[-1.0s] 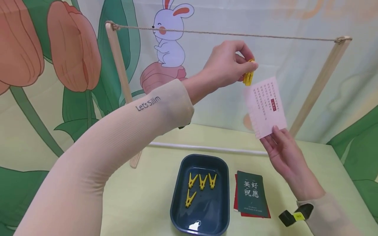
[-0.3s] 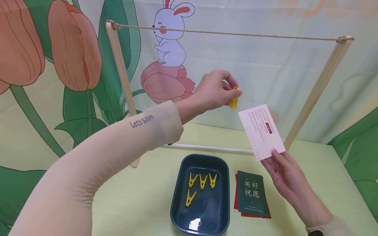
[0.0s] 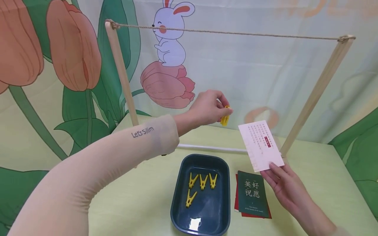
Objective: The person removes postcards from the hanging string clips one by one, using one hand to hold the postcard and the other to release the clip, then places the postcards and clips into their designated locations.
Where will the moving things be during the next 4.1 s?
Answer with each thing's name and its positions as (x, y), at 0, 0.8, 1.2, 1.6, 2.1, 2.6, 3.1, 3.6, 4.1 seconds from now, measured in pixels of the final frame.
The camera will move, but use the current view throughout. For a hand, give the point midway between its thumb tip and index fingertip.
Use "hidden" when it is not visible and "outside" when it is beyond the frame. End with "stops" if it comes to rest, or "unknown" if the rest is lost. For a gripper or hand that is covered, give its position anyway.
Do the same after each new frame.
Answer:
yellow clothespin: (226, 117) (217, 147) (213, 166) (209, 183) (204, 196) (202, 200) stops
pale pink postcard: (261, 146) (259, 175) (261, 187) (260, 192) (258, 195) (257, 194) stops
left hand: (221, 112) (214, 140) (211, 157) (208, 171) (205, 184) (204, 187) (204, 187) (203, 186) (201, 182)
right hand: (258, 153) (256, 179) (257, 189) (255, 194) (258, 195) (260, 195) (264, 195) stops

